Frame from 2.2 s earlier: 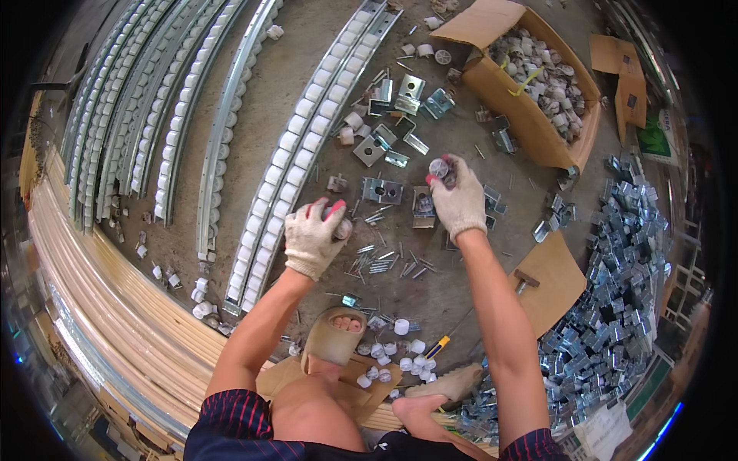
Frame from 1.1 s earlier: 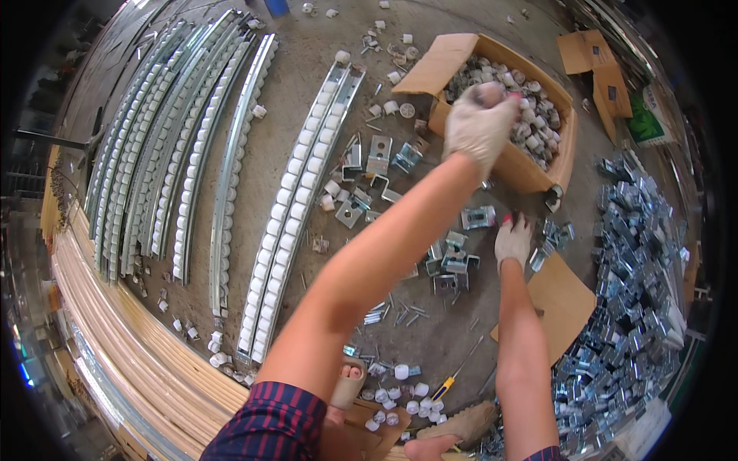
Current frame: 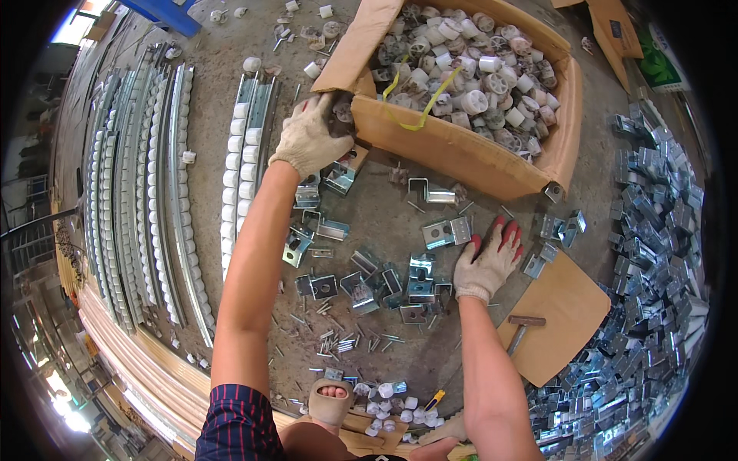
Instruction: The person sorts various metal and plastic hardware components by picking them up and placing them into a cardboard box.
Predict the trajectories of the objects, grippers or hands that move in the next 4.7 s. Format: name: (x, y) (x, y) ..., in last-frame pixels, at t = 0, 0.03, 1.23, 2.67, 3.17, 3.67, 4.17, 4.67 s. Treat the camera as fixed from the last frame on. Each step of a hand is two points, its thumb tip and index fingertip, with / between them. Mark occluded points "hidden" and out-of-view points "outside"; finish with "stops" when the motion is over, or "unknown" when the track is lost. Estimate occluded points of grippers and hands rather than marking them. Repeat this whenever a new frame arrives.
left hand: (351, 137)/(334, 95) (350, 139)/(335, 95) (395, 209)/(410, 180) (445, 224)/(455, 209) (449, 374)/(467, 352) (362, 414)/(376, 406) (370, 418)/(383, 411) (362, 408)/(380, 399)
right hand: (475, 240)/(502, 220) (475, 240)/(502, 220) (473, 239)/(499, 219) (480, 223)/(510, 205) (417, 433)/(425, 426) (398, 445)/(407, 436) (386, 424)/(399, 412) (390, 411)/(397, 389)

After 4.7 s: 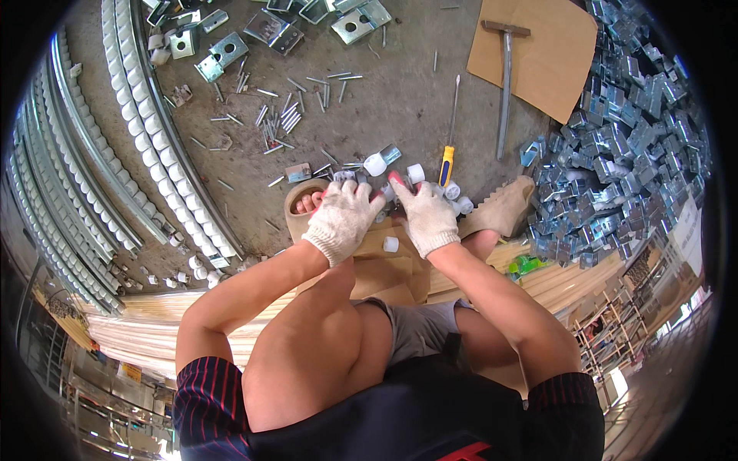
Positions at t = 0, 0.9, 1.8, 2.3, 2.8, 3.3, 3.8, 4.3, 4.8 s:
bunch of white plastic rollers: (389, 198) (354, 177) hidden hidden hidden hidden hidden hidden hidden
bunch of white and grey plastic rollers: (213, 272) (213, 272) (213, 272) (213, 272) (213, 272) (213, 272) (213, 272) (239, 281) (255, 265)
left hand: (361, 220)/(377, 196) (338, 178)/(354, 140) unknown
right hand: (400, 215)/(393, 179) (401, 200)/(396, 178) unknown

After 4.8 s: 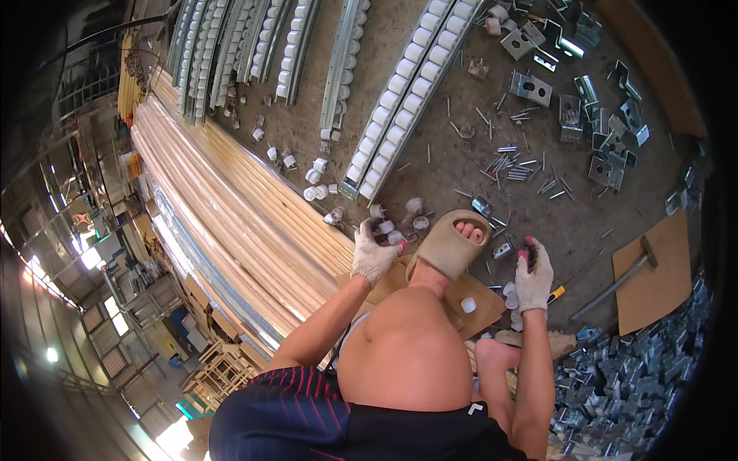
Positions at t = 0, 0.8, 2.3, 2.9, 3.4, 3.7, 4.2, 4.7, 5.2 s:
bunch of white and grey plastic rollers: (381, 224) (374, 221) (429, 183) (432, 155) (614, 123) hidden hidden hidden hidden
small handful of plastic rollers: hidden hidden hidden hidden hidden (458, 199) (458, 199) (459, 198) (497, 198)
left hand: (398, 243)/(375, 219) (355, 235)/(335, 196) (433, 222)/(392, 165) (449, 198)/(411, 148) (614, 164)/(595, 78) unknown
right hand: (523, 257)/(529, 240) (527, 260)/(532, 245) (458, 206)/(442, 134) (443, 170)/(448, 140) (612, 136)/(626, 115) unknown

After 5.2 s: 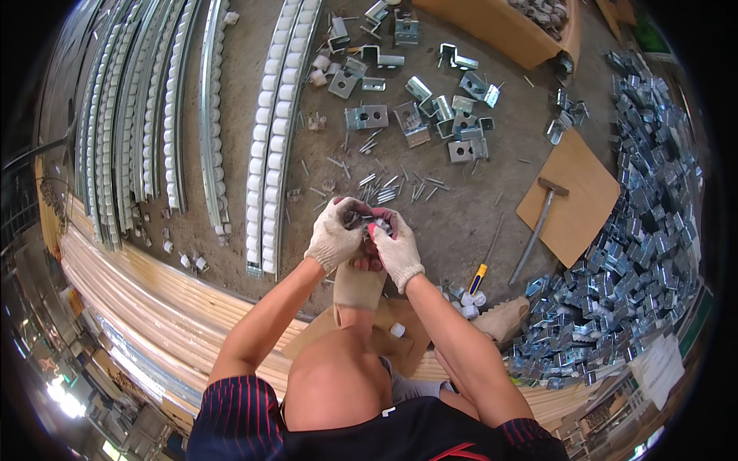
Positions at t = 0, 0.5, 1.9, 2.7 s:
dirty brownish plastic roller: (316, 122) hidden hidden (334, 158)
left hand: (359, 221)/(363, 210) outside (344, 145)/(333, 106) (346, 162)/(335, 144)
right hand: (373, 224)/(373, 213) (577, 14)/(556, 10) (450, 64)/(454, 47) (417, 78)/(419, 61)

